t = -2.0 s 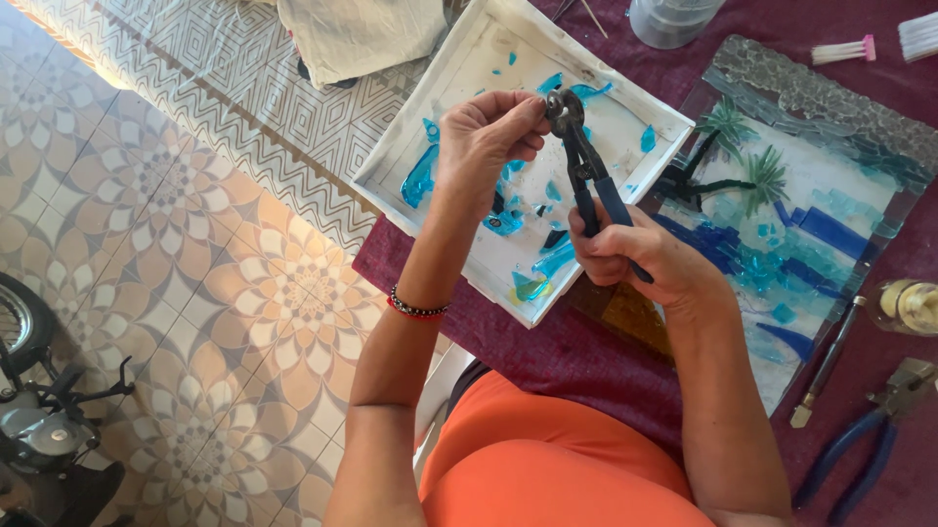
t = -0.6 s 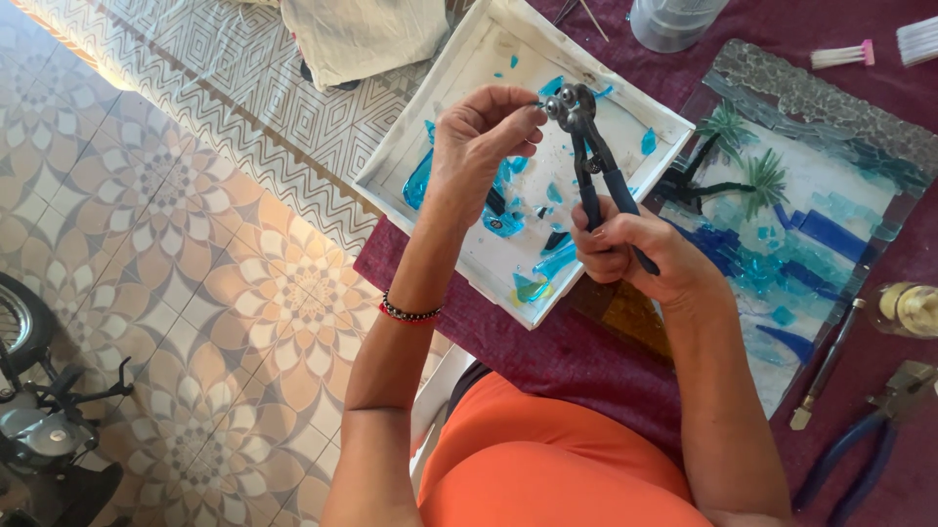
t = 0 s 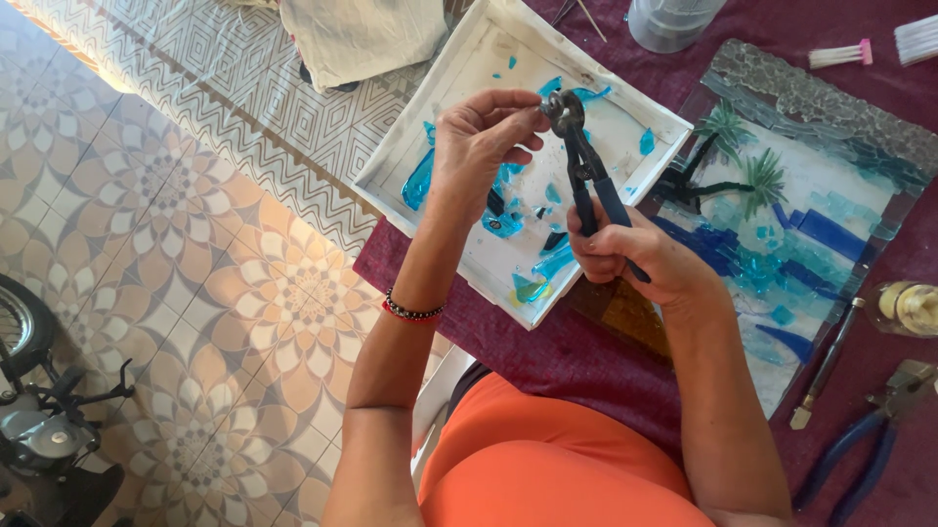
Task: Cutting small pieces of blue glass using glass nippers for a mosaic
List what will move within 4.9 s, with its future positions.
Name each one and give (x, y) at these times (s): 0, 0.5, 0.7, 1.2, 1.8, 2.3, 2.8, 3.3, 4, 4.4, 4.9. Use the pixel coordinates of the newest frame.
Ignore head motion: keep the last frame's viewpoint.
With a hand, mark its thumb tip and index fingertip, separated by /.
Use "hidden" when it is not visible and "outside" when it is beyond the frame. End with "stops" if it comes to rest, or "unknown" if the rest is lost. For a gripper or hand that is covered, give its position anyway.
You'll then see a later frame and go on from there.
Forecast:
tiny blue glass chip: (544, 107) (543, 111) (541, 112) (539, 115) (536, 115) (520, 114) (524, 106) (534, 114) stops
left hand: (536, 109)/(540, 100) (538, 113)/(535, 107) (538, 115)/(535, 109) (535, 118)/(533, 115) (532, 118)/(532, 116) (521, 112)/(515, 110) (523, 113)/(533, 89) (529, 118)/(536, 107) (536, 120)/(534, 110) (537, 121)/(533, 115) (534, 123)/(528, 115)
right hand: (588, 244)/(574, 232) (588, 246)/(573, 235) (590, 249)/(575, 238) (584, 246)/(579, 240) (578, 248)/(572, 241) (593, 234)/(585, 226) (590, 232)/(582, 222) (586, 241)/(573, 229) (577, 244)/(574, 236) (572, 245)/(575, 240) (566, 243)/(570, 238)

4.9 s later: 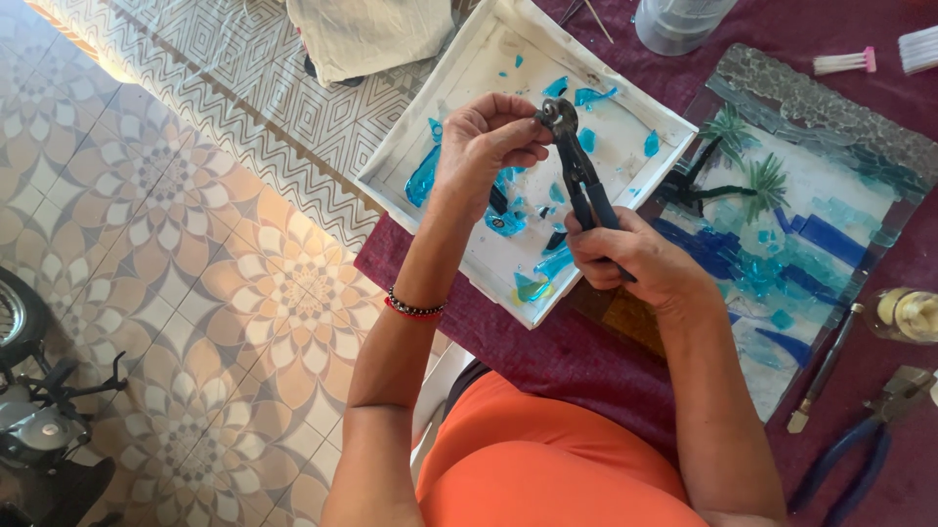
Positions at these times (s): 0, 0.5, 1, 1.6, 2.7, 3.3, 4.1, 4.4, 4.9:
wheeled glass nippers with dark blue handles: (580, 176) (580, 177) (572, 175) (415, 168) (662, 157) (647, 158) (641, 159) (634, 156) (600, 176)
long pointed blue glass shard: hidden hidden hidden hidden hidden hidden hidden (503, 121) (535, 92)
left hand: (539, 121)/(534, 114) (535, 121)/(531, 112) (535, 126)/(538, 103) (521, 175)/(529, 171) (408, 158)/(462, 118) (454, 181)/(469, 179) (474, 165)/(461, 153) (488, 128)/(495, 116) (510, 98)/(514, 92)
right hand: (569, 242)/(573, 238) (575, 245)/(570, 238) (562, 244)/(576, 239) (440, 281)/(449, 261) (629, 228)/(620, 208) (612, 230)/(608, 214) (611, 229)/(604, 209) (612, 238)/(601, 212) (590, 255)/(578, 237)

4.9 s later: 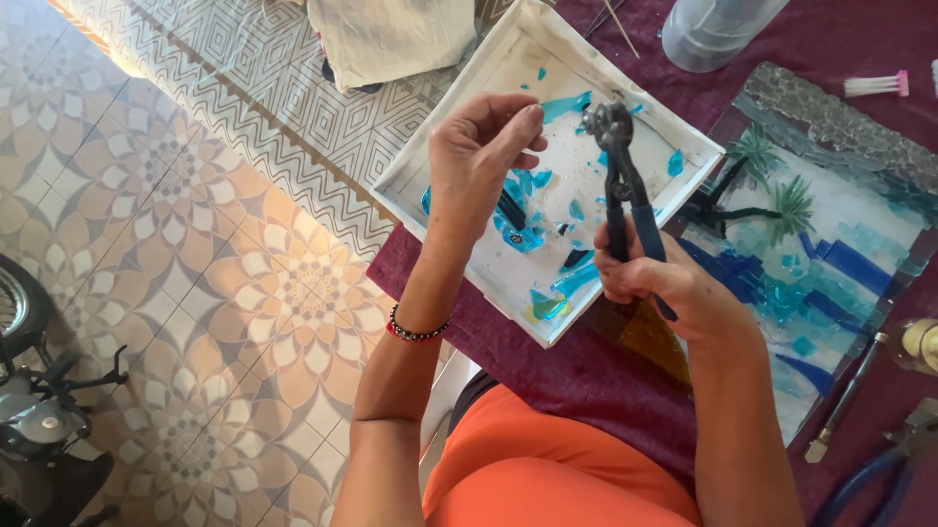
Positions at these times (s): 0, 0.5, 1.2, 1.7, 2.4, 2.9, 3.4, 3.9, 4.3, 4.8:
wheeled glass nippers with dark blue handles: (626, 195) (610, 201) (605, 198) (597, 198) (582, 202) (578, 203) (574, 202) stops
left hand: (538, 113)/(541, 105) (550, 121)/(555, 120) (559, 108)/(563, 106) (544, 124)/(577, 97) (535, 115)/(572, 111) (531, 118)/(567, 112) (530, 118)/(564, 109) (531, 120)/(563, 110) (526, 122)/(561, 114) (522, 123)/(560, 121)
right hand: (612, 276)/(600, 256) (598, 279)/(589, 257) (607, 282)/(595, 262) (589, 272)/(577, 260) (572, 270)/(571, 268) (572, 270)/(565, 261) (560, 269)/(581, 273) (562, 273)/(587, 279) (564, 277)/(583, 283) (560, 277)/(575, 285)

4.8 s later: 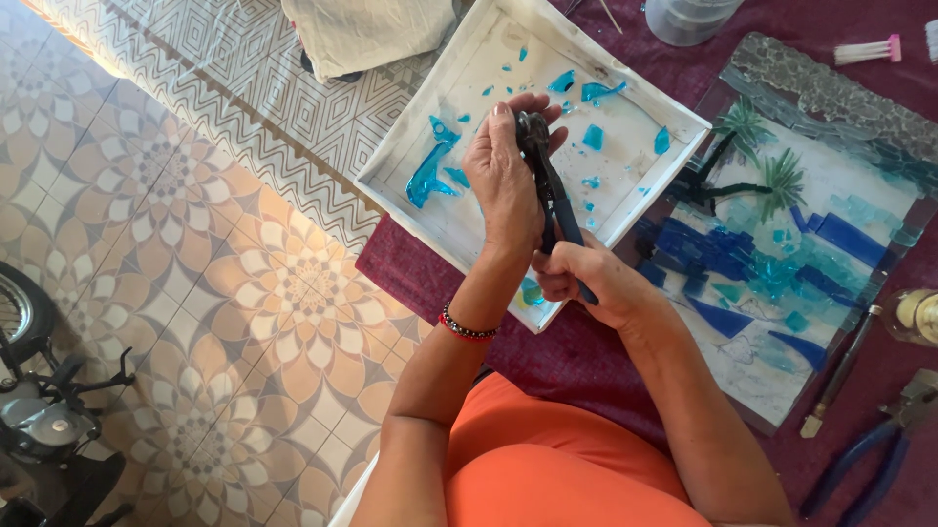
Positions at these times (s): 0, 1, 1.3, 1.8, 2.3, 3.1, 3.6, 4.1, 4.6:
wheeled glass nippers with dark blue handles: (551, 190) (549, 191) (549, 191) (551, 192) (547, 192) (547, 194) (546, 195) (550, 190) (610, 165)
right hand: (544, 263)/(559, 270) (536, 260)/(559, 263) (535, 262)/(561, 264) (539, 263)/(561, 265) (536, 260)/(556, 263) (543, 263)/(559, 269) (540, 267)/(557, 265) (546, 262)/(554, 254) (606, 243)/(590, 226)

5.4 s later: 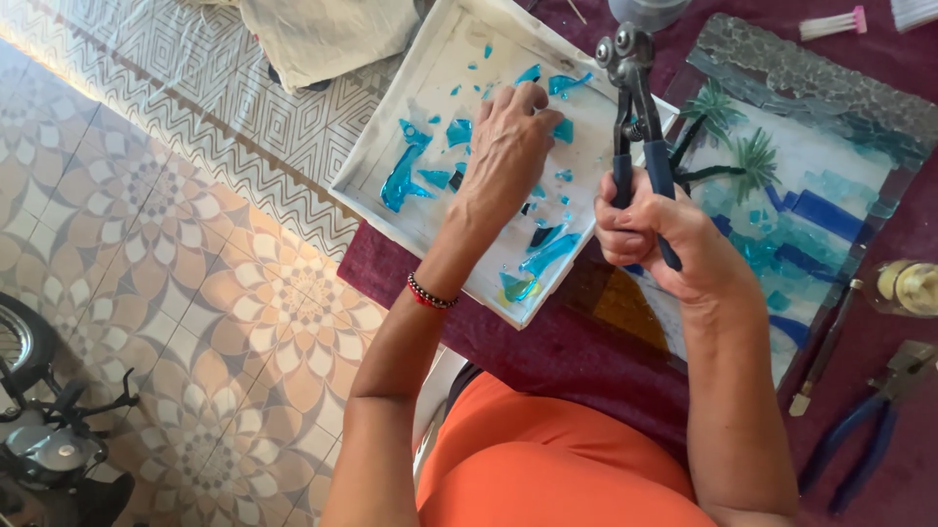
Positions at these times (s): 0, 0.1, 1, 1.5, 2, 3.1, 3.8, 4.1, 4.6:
wheeled glass nippers with dark blue handles: (638, 132) (637, 132) (598, 150) (567, 165) (554, 173) (555, 166) (570, 158) (566, 159) (561, 161)
small blue glass sliver: hidden hidden (524, 104) (515, 105) (514, 117) (502, 121) (513, 116) stops
left hand: (544, 132)/(556, 118) (553, 143)/(557, 123) (524, 112)/(527, 95) (509, 112)/(520, 97) (511, 121)/(510, 115) (510, 129)/(496, 112) (513, 123)/(507, 108) (508, 122)/(507, 105) (506, 129)/(516, 108)
right hand: (621, 216)/(608, 199) (623, 217)/(608, 199) (592, 227)/(577, 213) (572, 244)/(554, 229) (560, 245)/(548, 234) (555, 231)/(550, 227) (577, 227)/(562, 218) (573, 231)/(555, 220) (558, 233)/(550, 223)

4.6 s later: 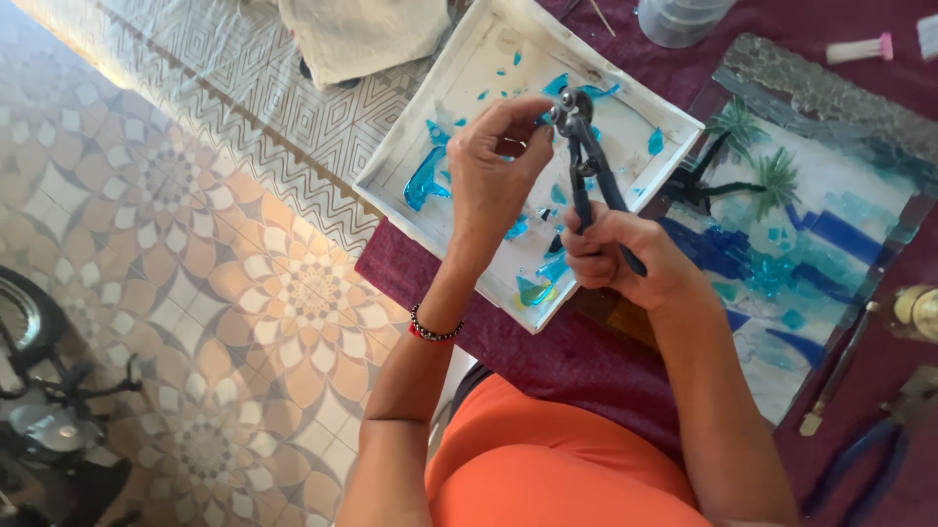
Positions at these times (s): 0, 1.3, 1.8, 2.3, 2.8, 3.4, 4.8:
wheeled glass nippers with dark blue handles: (591, 167) (621, 156) (629, 152) (619, 156) (616, 157) (606, 163) (590, 170)
triangular blue glass shard: hidden (487, 135) (487, 135) (476, 135) (488, 108) (499, 99) (515, 110)
left hand: (541, 131)/(554, 112) (445, 140)/(446, 134) (467, 138)/(497, 119) (489, 146)/(477, 128) (483, 121)/(481, 110) (504, 121)/(487, 103) (512, 114)/(503, 95)
right hand: (582, 239)/(575, 228) (608, 238)/(590, 214) (611, 233)/(596, 209) (604, 234)/(589, 210) (604, 237)/(586, 213) (589, 239)/(577, 219) (578, 246)/(566, 230)

